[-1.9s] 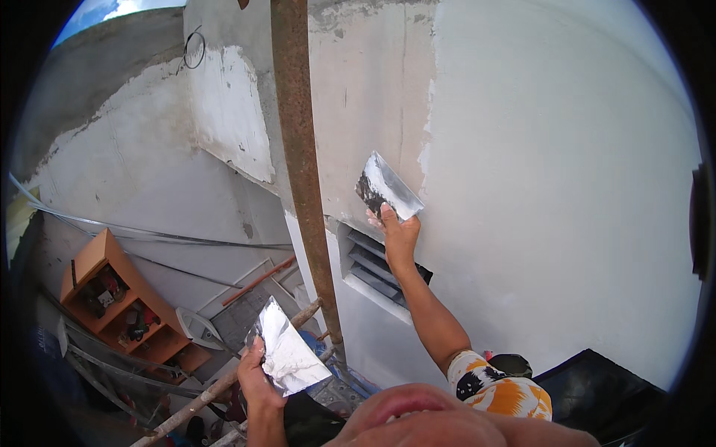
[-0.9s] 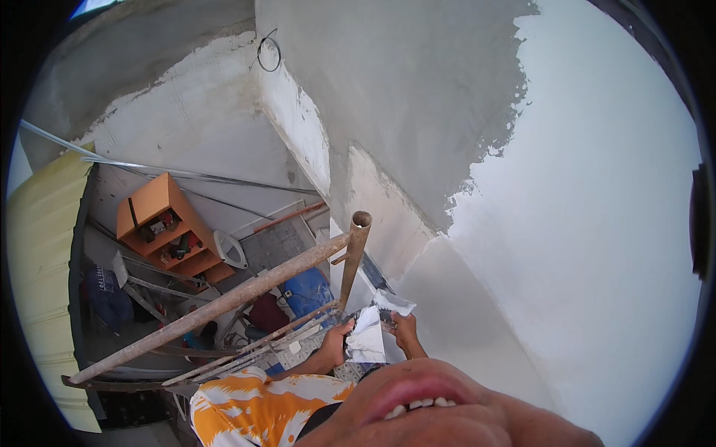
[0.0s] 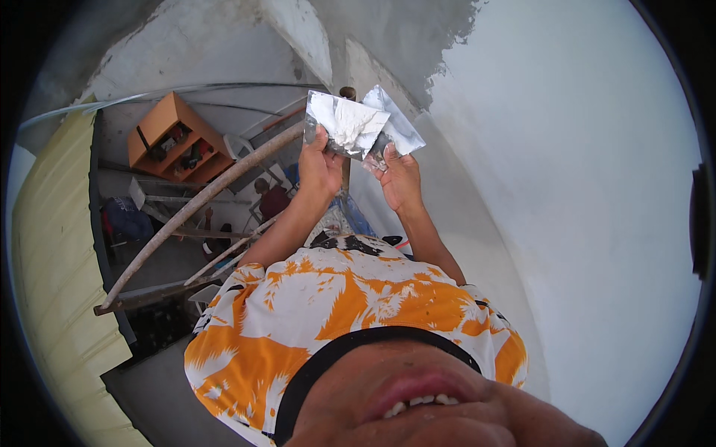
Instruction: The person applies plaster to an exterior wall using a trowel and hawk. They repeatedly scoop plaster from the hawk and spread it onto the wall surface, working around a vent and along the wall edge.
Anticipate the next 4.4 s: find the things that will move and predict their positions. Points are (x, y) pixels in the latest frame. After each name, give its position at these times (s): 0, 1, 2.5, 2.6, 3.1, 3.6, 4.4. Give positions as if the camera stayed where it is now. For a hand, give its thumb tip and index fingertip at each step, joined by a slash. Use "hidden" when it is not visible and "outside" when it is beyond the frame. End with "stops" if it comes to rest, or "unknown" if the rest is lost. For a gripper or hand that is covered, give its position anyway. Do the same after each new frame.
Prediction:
metal plastering blade with a mound of plaster: (343, 124) (355, 137) (370, 169) (369, 171) (369, 169) (369, 168) (320, 170)
flat metal plastering trowel: (392, 127) (382, 141) (394, 163) (393, 164) (395, 162) (390, 160) (340, 147)
left hand: (318, 127)/(325, 122) (327, 153)/(330, 155) (311, 217)/(313, 215) (310, 216)/(312, 214) (310, 216)/(312, 215) (299, 241)/(300, 238) (234, 276)/(227, 247)
right hand: (390, 143)/(380, 136) (375, 158)/(375, 144) (394, 182)/(392, 171) (393, 183)/(391, 172) (393, 181)/(391, 172) (392, 181)/(388, 168) (351, 169)/(341, 158)

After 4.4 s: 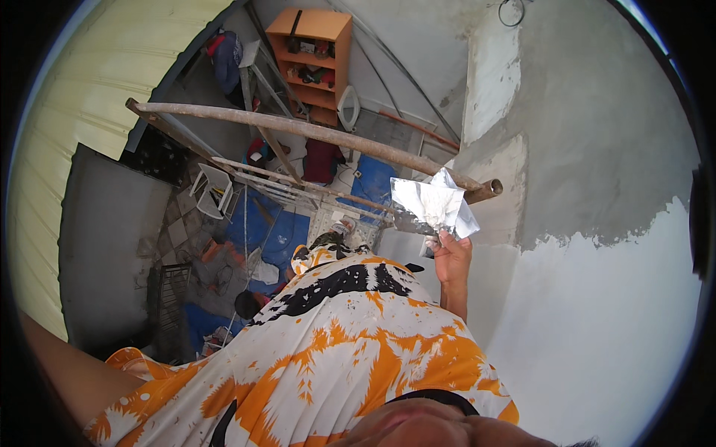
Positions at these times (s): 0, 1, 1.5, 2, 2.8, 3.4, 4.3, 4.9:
metal plastering blade with a mound of plaster: (425, 206) (437, 208) (439, 219) (462, 212) (455, 101) (387, 68) (445, 168) (341, 105)
flat metal plastering trowel: (455, 210) (463, 215) (463, 228) (492, 229) (495, 163) (490, 242) (477, 198) (522, 189)
right hand: (444, 232)/(445, 216) (451, 240)/(456, 223) (451, 249)/(459, 232) (467, 250)/(476, 235) (479, 173)/(483, 166) (491, 252)/(496, 244) (481, 219)/(469, 196) (523, 201)/(530, 188)

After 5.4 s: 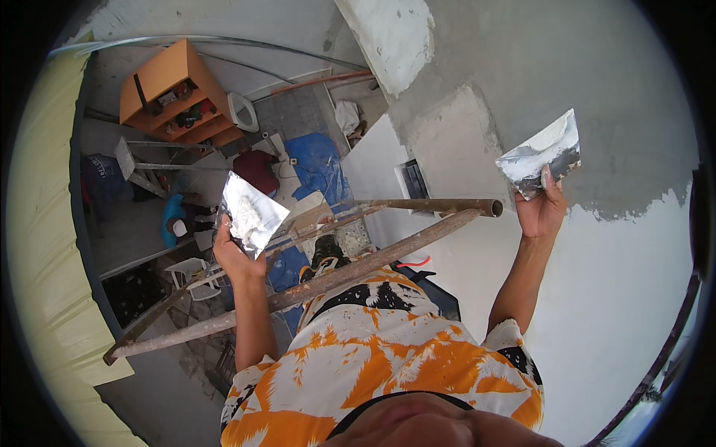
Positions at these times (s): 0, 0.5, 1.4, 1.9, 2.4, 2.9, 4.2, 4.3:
metal plastering blade with a mound of plaster: (251, 215) (288, 212) (298, 206) (305, 208) (302, 205) (300, 203) stops
flat metal plastering trowel: (541, 155) outside hidden hidden hidden hidden (644, 99) (672, 116)
left hand: (225, 217)/(233, 202) (266, 211)/(278, 200) (282, 209)/(289, 200) (283, 210)/(294, 201) (282, 208)/(296, 197) (280, 200)/(293, 190) (284, 195)/(298, 186) (284, 195)/(299, 186)
right hand: (544, 171)/(543, 149) (594, 6)/outside unknown

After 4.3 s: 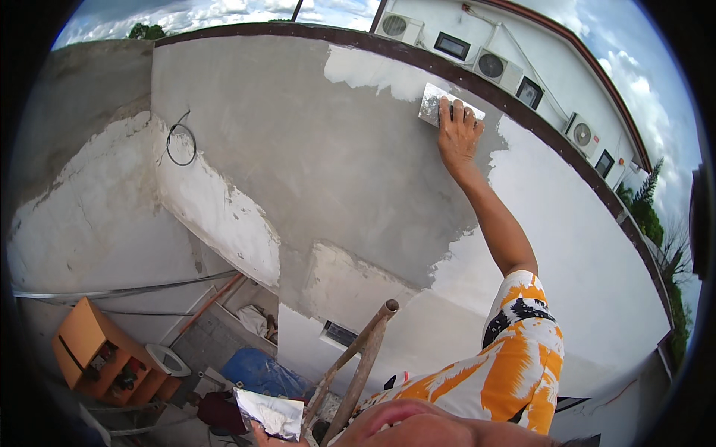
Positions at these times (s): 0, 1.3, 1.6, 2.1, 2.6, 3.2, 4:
metal plastering blade with a mound of plaster: (268, 416) (269, 414) (271, 412) (271, 410) (272, 408) (355, 369) (402, 392)
flat metal plastering trowel: (450, 108) (436, 132) (441, 100) (467, 120) (448, 156) (407, 360) (460, 370)
left hand: (257, 417)/(262, 405) (257, 415)/(262, 402) (258, 416)/(263, 404) (257, 414)/(263, 400) (250, 416)/(250, 402) (335, 370)/(344, 356) (396, 380)/(388, 377)
right hand: (447, 121)/(448, 102) (436, 139)/(432, 120) (437, 114)/(439, 95) (462, 130)/(461, 110) (455, 168)/(447, 149) (411, 364)/(405, 362) (460, 362)/(459, 380)

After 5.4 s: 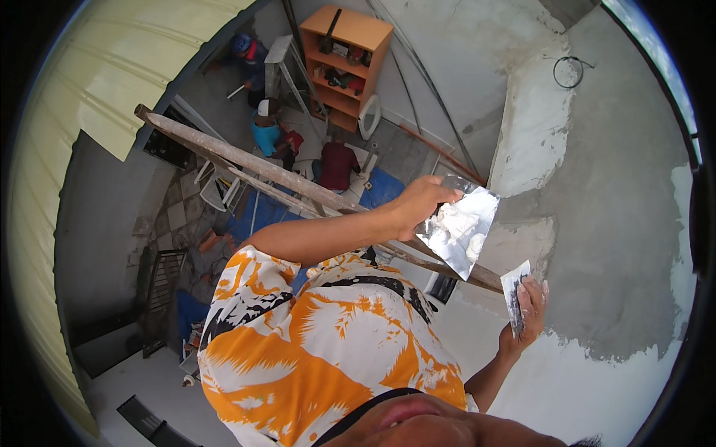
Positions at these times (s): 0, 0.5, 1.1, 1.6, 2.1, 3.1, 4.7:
metal plastering blade with a mound of plaster: (458, 223) (436, 203) (433, 209) (431, 179) (423, 224) (417, 228) (414, 225)
flat metal plastering trowel: (516, 297) (505, 260) (476, 239) (515, 254) (639, 275) (680, 325) (664, 365)
left hand: (459, 193)/(460, 199) (438, 171)/(432, 178) (438, 183)/(436, 190) (427, 160)/(430, 164) (416, 203)/(419, 204) (409, 207)/(416, 213) (408, 204)/(419, 212)
right hand: (509, 300)/(516, 286) (497, 273)/(505, 253) (482, 259)/(474, 243) (512, 266)/(516, 249) (622, 295)/(636, 280) unknown

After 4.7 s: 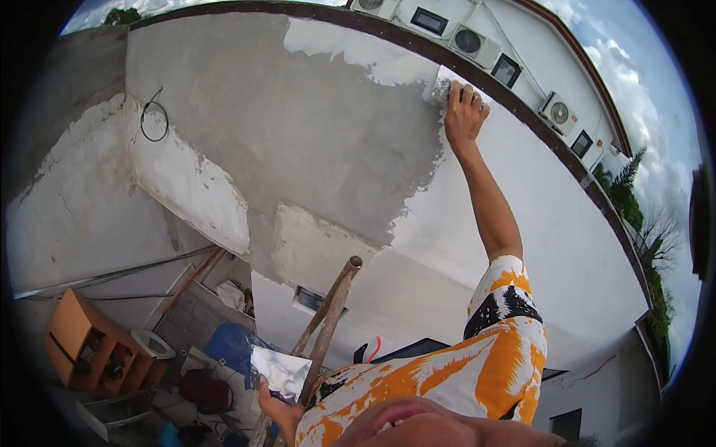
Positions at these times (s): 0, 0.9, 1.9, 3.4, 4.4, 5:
flat metal plastering trowel: (460, 91) (435, 74) (451, 87) (393, 112) (310, 48) (308, 28)
right hand: (456, 100)/(457, 83) (429, 82)/(430, 66) (446, 93)/(445, 78) (397, 122)/(387, 106) (308, 56)/(312, 46) (297, 35)/(302, 25)

